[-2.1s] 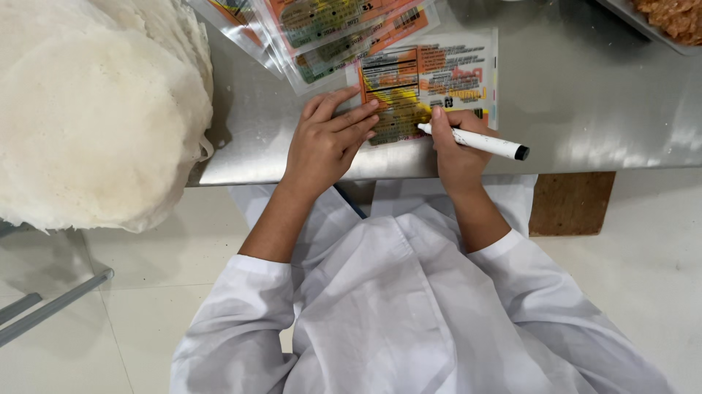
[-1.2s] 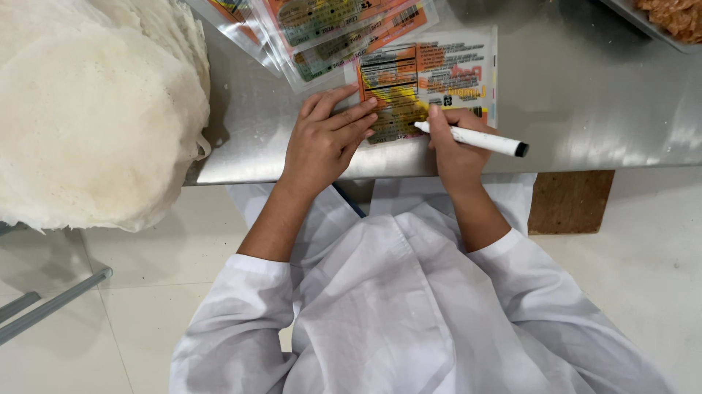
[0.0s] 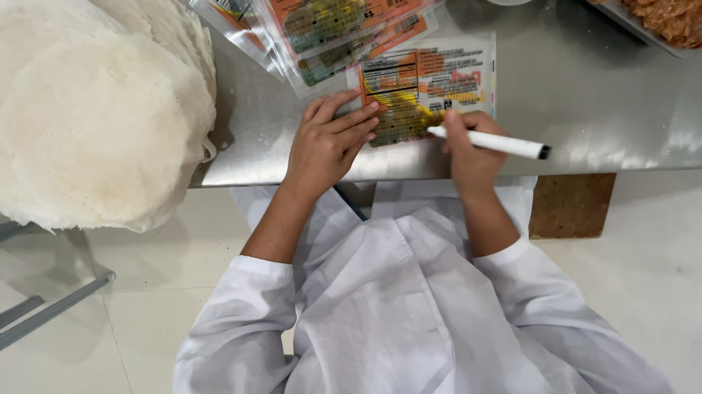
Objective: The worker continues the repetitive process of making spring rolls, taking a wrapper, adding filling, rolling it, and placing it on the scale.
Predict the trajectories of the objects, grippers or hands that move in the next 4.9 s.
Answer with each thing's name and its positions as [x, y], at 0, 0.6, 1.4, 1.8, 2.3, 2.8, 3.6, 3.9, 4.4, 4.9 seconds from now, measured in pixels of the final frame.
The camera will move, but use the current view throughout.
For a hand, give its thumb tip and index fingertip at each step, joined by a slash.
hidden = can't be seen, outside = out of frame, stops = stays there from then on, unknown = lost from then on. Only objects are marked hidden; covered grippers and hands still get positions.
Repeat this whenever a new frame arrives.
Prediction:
white marker pen: [489, 141] [497, 138] [496, 143] [548, 125] [561, 125] [496, 134] [443, 140] [443, 139] [478, 130] [463, 140]
printed plastic pouch: [422, 89] [422, 89] [422, 89] [423, 89] outside [342, 11] stops
left hand: [375, 131]/[379, 123] [377, 129]/[381, 120] [377, 130]/[382, 121] [377, 124]/[384, 115] outside [364, 109]/[369, 105] [374, 131]/[378, 121] stops
right hand: [451, 111]/[447, 128] [457, 109]/[455, 127] [459, 112]/[457, 130] [529, 98]/[514, 120] [554, 99]/[541, 120] [450, 108]/[448, 128] [406, 110]/[403, 129] [409, 110]/[404, 130] [445, 100]/[437, 119] [425, 107]/[421, 125]

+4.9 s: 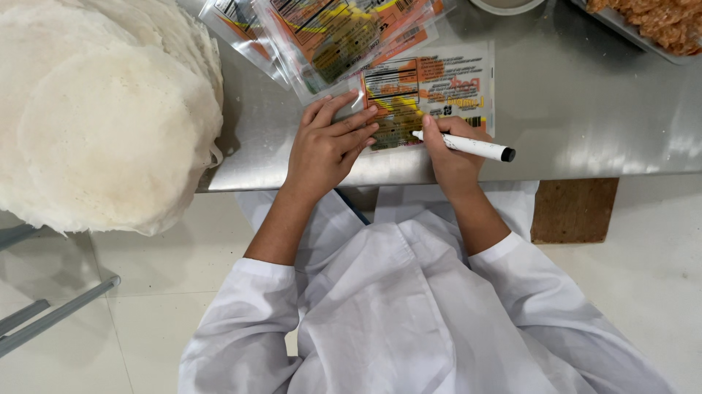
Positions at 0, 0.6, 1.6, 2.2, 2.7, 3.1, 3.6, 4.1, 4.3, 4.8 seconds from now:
white marker pen: [464, 144] [452, 154] [510, 143] [498, 144] [503, 144] [503, 146] [562, 132] [538, 129] [473, 136] [446, 140]
printed plastic pouch: [422, 96] [422, 96] [422, 96] [422, 96] [422, 96] [422, 96] [437, 47] [344, 22] stops
left hand: [376, 135]/[380, 127] [376, 135]/[380, 127] [375, 136]/[380, 128] [375, 136]/[381, 128] [376, 135]/[381, 127] [377, 135]/[381, 125] [353, 42]/[370, 30] [316, 66]/[300, 45] [383, 131]/[385, 122] [380, 133]/[382, 123]
right hand: [427, 113]/[423, 131] [412, 128]/[412, 142] [473, 110]/[465, 128] [462, 113]/[457, 129] [468, 113]/[461, 128] [472, 113]/[462, 129] [559, 105]/[542, 126] [504, 107]/[510, 125] [432, 109]/[430, 128] [409, 111]/[407, 129]

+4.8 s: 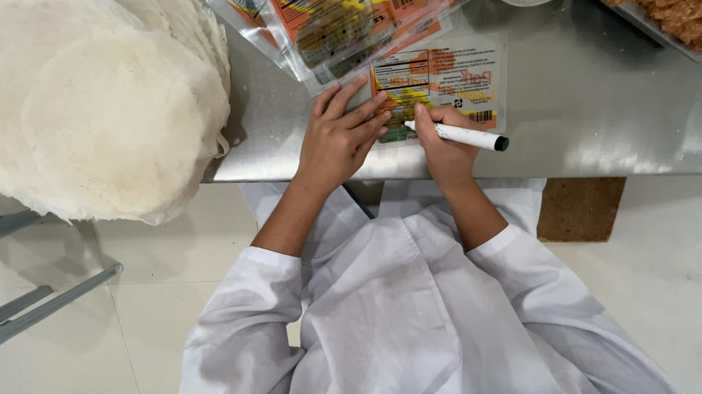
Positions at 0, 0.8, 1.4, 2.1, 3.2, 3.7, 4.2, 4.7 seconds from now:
white marker pen: [456, 134] [477, 132] [477, 137] [478, 137] [477, 134] [516, 122] [482, 135] [475, 135]
right hand: [419, 103]/[416, 122] [441, 101]/[436, 119] [441, 105]/[437, 122] [445, 106]/[437, 125] [439, 109]/[434, 131] [479, 94]/[471, 117] [442, 106]/[439, 125] [437, 107]/[436, 123]

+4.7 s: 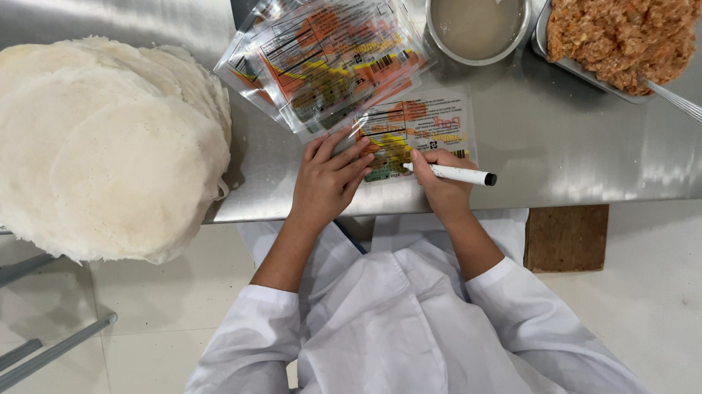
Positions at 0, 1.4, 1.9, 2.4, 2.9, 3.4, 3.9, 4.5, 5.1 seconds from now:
white marker pen: [450, 172] [483, 169] [484, 171] [543, 160] [581, 171] [551, 145] [542, 150] [537, 155] [532, 156]
printed plastic pouch: [412, 135] [412, 135] [412, 135] [418, 132] [374, 92] [345, 54] [345, 54] hidden hidden
stack of printed plastic pouches: [325, 63] [325, 63] [325, 63] [325, 63] [325, 63] [325, 63] [325, 63] outside outside
left hand: [371, 168]/[374, 157] [372, 166]/[376, 155] [373, 167]/[377, 154] [383, 155]/[382, 151] [333, 109]/[338, 103] [413, 143]/[409, 130] [385, 151]/[383, 129] [337, 90]/[329, 56] [299, 69]/[292, 65]
right hand: [414, 148]/[415, 162] [443, 146]/[443, 163] [446, 148]/[443, 164] [530, 143]/[518, 161] [564, 152]/[549, 168] [489, 124]/[487, 135] [490, 121]/[485, 141] [483, 129]/[481, 148] [477, 130]/[476, 149]

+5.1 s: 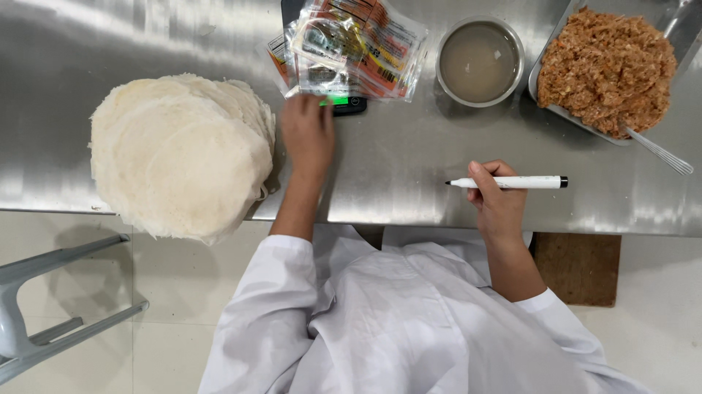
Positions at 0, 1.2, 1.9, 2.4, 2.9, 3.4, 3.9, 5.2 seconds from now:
white marker pen: [507, 182] [516, 189] [502, 165] [485, 179] [450, 219] [490, 167] [546, 135] [546, 135]
black marker cap: hidden hidden [390, 130] [421, 183] [411, 203] [464, 143] [527, 104] [527, 104]
stack of printed plastic pouches: [351, 48] [363, 23] [364, 36] stops
left hand: [333, 104]/[327, 100] [403, 92]/[387, 62] [395, 137]/[388, 129] [430, 188]/[436, 176] [409, 200]/[414, 203] [419, 175]/[411, 157] [444, 222]/[448, 215] [389, 183]/[379, 182]
right hand: [471, 160]/[470, 175] [481, 171]/[483, 189] [466, 143]/[465, 160] [427, 169]/[436, 164] [440, 223]/[436, 209] [484, 169]/[489, 157] [439, 234]/[435, 210] [517, 290]/[512, 303]

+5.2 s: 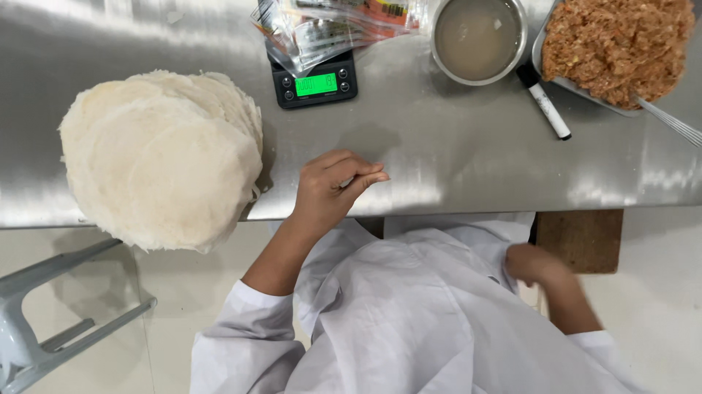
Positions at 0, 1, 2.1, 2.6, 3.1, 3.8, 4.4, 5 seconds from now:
stack of printed plastic pouches: [340, 20] [336, 11] [304, 74] [317, 96] [393, 178] [431, 180] [436, 182] [621, 188]
left hand: [386, 176]/[376, 176] [332, 62]/[353, 61] [311, 105]/[326, 113] [328, 125]/[335, 135] [393, 182]/[397, 164] [399, 183]/[399, 167] [405, 190]/[410, 174] [412, 154]/[415, 141]
right hand: [523, 269]/[518, 281] outside [314, 41]/outside [323, 82]/[319, 64] [435, 157]/[429, 161] [454, 176]/[452, 161] [453, 182]/[449, 165] [701, 191]/[687, 199]

